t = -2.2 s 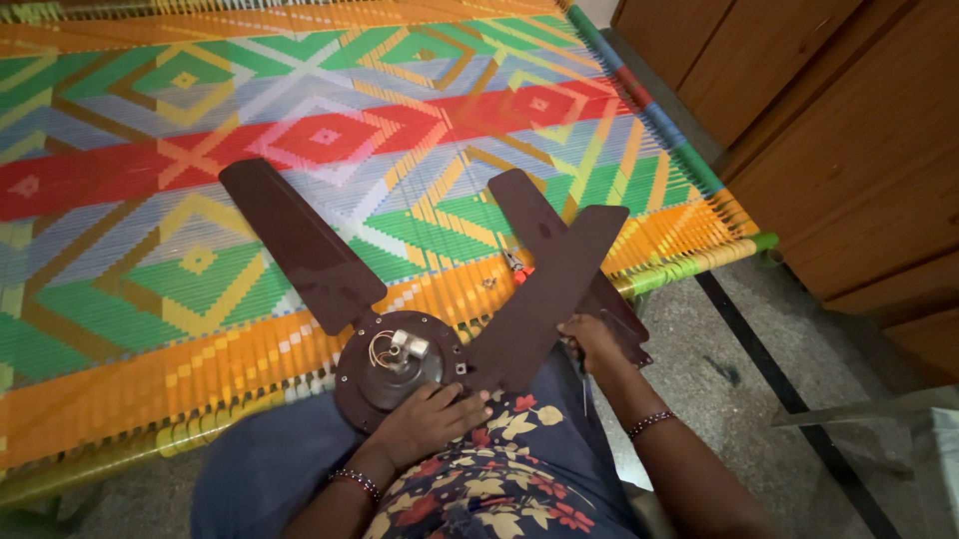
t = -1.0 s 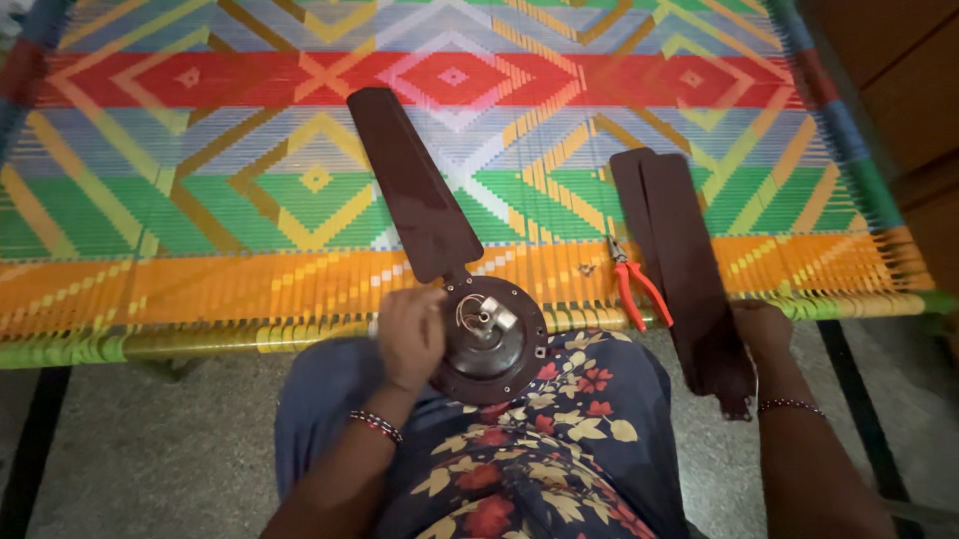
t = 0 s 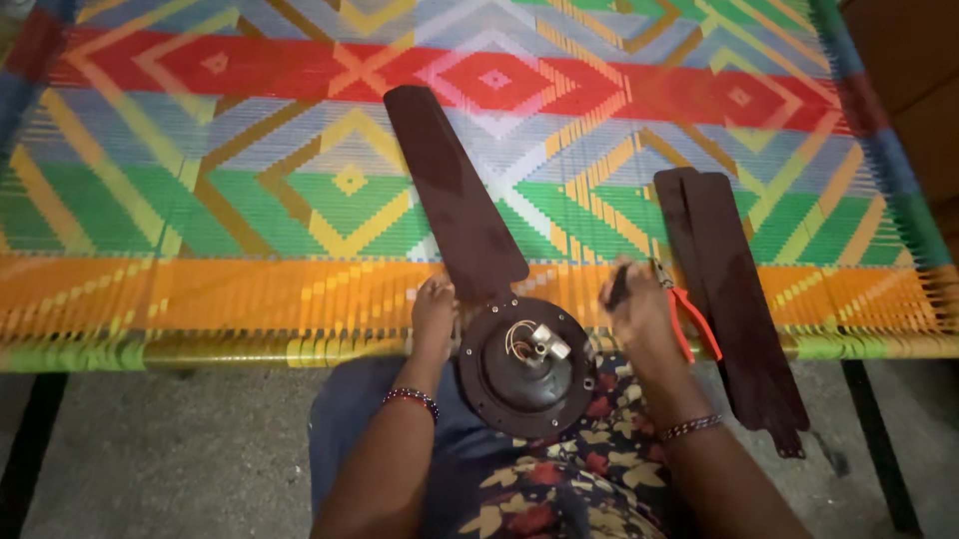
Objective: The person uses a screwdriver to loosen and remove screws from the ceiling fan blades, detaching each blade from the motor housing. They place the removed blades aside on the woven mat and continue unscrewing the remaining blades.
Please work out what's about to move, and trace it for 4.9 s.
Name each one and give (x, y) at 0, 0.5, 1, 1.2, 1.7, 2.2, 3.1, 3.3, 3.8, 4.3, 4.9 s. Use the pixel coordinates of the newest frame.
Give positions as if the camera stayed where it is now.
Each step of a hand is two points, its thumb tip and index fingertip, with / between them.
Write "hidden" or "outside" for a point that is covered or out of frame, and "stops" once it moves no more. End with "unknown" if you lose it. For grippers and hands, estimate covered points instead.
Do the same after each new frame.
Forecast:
black-handled screwdriver: (617, 287) hidden hidden hidden (620, 284) (608, 287) (595, 334) (589, 329) (584, 320) (596, 313) (596, 274)
left hand: (452, 286)/(453, 280) (468, 261)/(475, 254) (475, 262)/(479, 252) (473, 258)/(477, 247) (488, 270)/(487, 256) (487, 268)/(487, 255) (478, 260)/(457, 239) (486, 276)/(480, 264) (476, 306)/(468, 319) (495, 313)/(486, 328) (505, 317)/(514, 304)
right hand: (631, 260)/(621, 260) (568, 304)/(573, 319) (573, 298)/(576, 315) (570, 300)/(575, 315) (606, 286)/(608, 261) (607, 277)/(612, 266) (583, 343)/(595, 326) (579, 342)/(592, 326) (586, 330)/(592, 320) (594, 321)/(596, 312) (586, 280)/(595, 266)

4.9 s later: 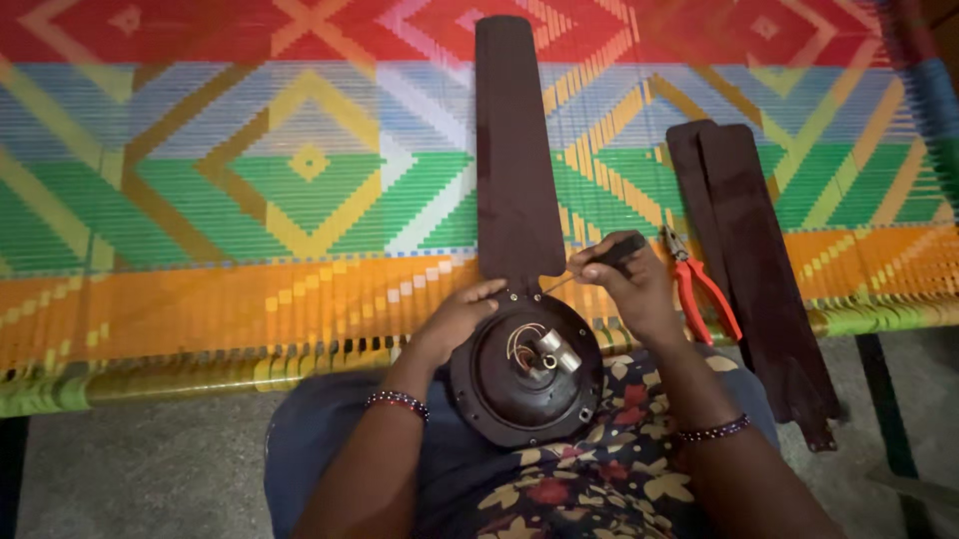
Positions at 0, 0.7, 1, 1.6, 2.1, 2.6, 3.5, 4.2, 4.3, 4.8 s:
black-handled screwdriver: (599, 262) (589, 267) (585, 271) (571, 271) (565, 272) (569, 261) (562, 271) (574, 277) (574, 276) (571, 290)
right hand: (588, 268)/(598, 252) (569, 272)/(585, 263) (569, 273)/(585, 262) (581, 249)/(578, 238) (583, 244)/(577, 283) (613, 206)/(597, 245) (591, 195)/(594, 239) (568, 251)/(585, 252) (573, 259)/(585, 260) (560, 306)/(564, 297)

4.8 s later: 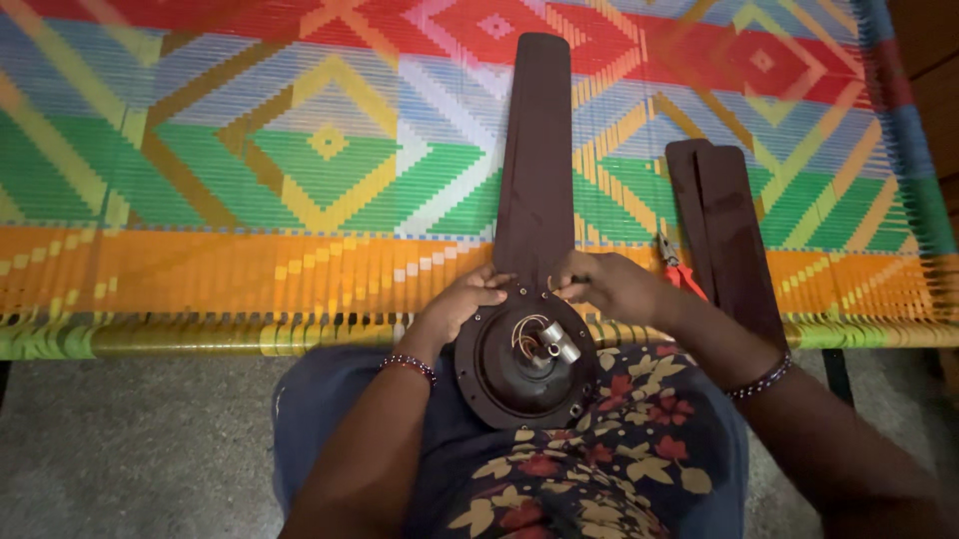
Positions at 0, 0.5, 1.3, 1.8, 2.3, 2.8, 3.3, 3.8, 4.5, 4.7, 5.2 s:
black-handled screwdriver: (574, 280) (586, 263) (572, 270) (565, 270) (553, 262) (529, 260) (526, 261) (524, 262) (511, 265) stops
left hand: (504, 296)/(512, 276) (504, 300)/(515, 279) (504, 298)/(513, 277) (503, 297)/(512, 273) (503, 303)/(505, 268) (503, 302)/(507, 281) (527, 272)/(535, 247) (540, 275)/(541, 255) (524, 265)/(527, 249) (523, 270)/(529, 255) (516, 264)/(520, 252)
right hand: (562, 295)/(566, 287) (599, 263)/(607, 246) (579, 263)/(591, 256) (569, 258)/(572, 250) (578, 219)/(567, 254) (523, 220)/(539, 251) (529, 241)/(531, 192) (561, 313)/(557, 314) (556, 281)/(550, 266) (556, 280)/(550, 265) (548, 275)/(556, 258)

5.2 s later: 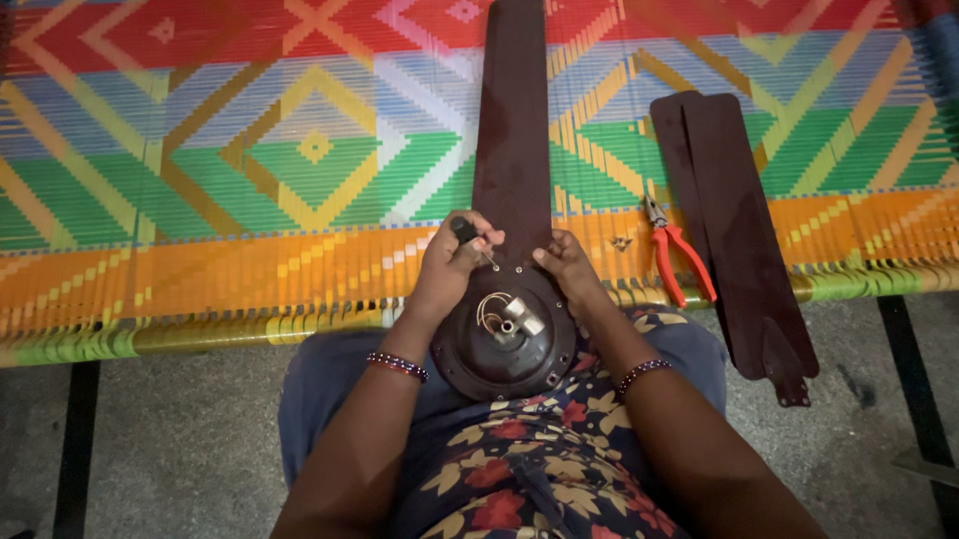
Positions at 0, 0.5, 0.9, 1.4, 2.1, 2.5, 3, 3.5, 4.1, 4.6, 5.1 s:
black-handled screwdriver: (472, 240) (471, 244) (470, 245) (459, 241) (468, 241) (458, 236) (463, 248) (477, 245) (486, 253) hidden hidden
left hand: (482, 238)/(485, 226) (479, 248)/(484, 235) (483, 249)/(484, 241) (471, 245)/(466, 234) (489, 241)/(477, 237) (479, 229)/(467, 231) (487, 246)/(476, 249) (508, 240)/(491, 201) (485, 230)/(503, 217) (477, 216)/(490, 219) (452, 231)/(461, 228)
right hand: (534, 249)/(544, 232) (535, 247)/(545, 232) (533, 246)/(540, 230) (533, 245)/(537, 231) (531, 243)/(532, 222) stops

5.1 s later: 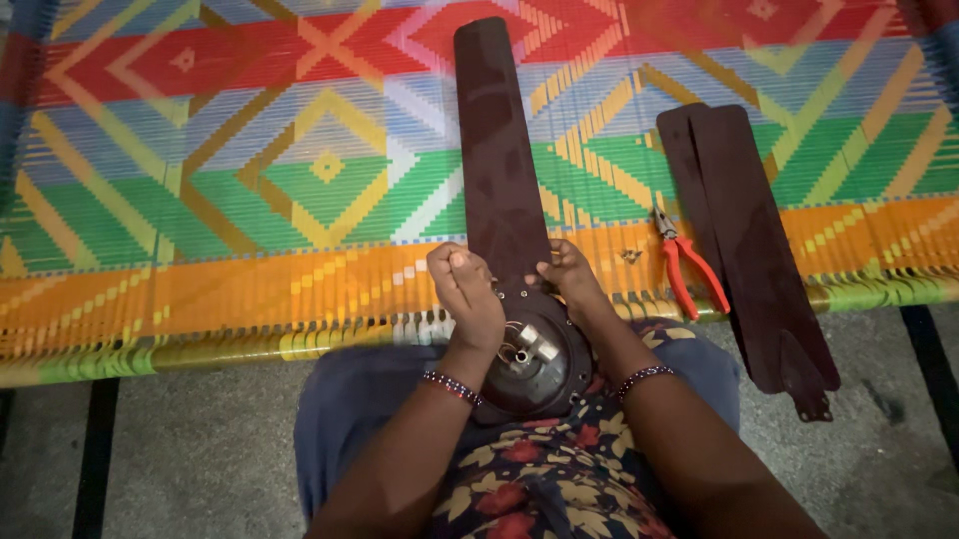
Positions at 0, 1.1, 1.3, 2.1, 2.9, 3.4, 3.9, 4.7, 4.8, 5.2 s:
black-handled screwdriver: hidden hidden hidden (494, 250) (499, 251) (501, 251) (499, 255) (496, 252) (492, 249) (474, 249)
left hand: (459, 255)/(468, 253) (501, 232)/(499, 219) (518, 242)/(502, 235) (526, 247)/(549, 211) (464, 218)/(484, 241) (510, 256)/(518, 258) (504, 271)/(511, 263) (512, 254)/(509, 251) (509, 254)/(506, 252) (507, 273)/(489, 235)
right hand: (539, 265)/(540, 246) (548, 257)/(559, 238) stops

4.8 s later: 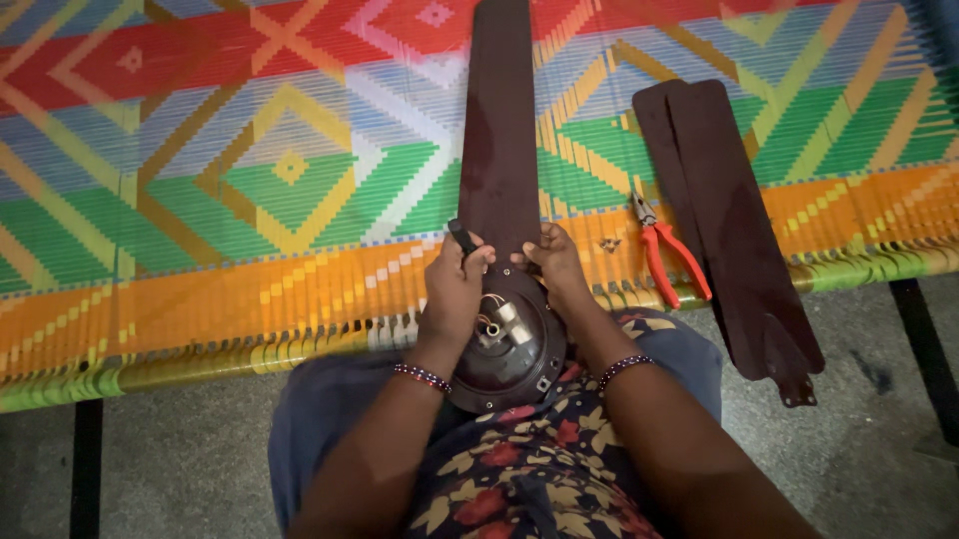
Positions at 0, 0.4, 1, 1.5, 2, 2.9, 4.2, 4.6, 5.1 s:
brown ceiling fan motor with one blade: (496, 338) (496, 337) (492, 331) (486, 337) (465, 352) (467, 356) (459, 344) (465, 339) (467, 334)
black-handled screwdriver: (468, 244) (449, 245) (414, 233) (414, 233) (414, 233) (414, 233) (414, 233) (414, 233) (474, 222)
left hand: (485, 248)/(482, 247) (484, 269)/(464, 229) (427, 289)/(419, 290) (445, 282)/(447, 270) (455, 283)/(460, 279) (456, 285)/(465, 281) (432, 279)/(427, 278) (431, 273)/(432, 269) (435, 268)/(437, 271)
right hand: (525, 246)/(528, 229) (527, 245)/(532, 229) (534, 244)/(540, 229) (577, 259)/(577, 256) (577, 376)/(569, 381) (561, 267)/(577, 268) (573, 298)/(583, 294) (476, 240)/(468, 216) (534, 235)/(526, 213)

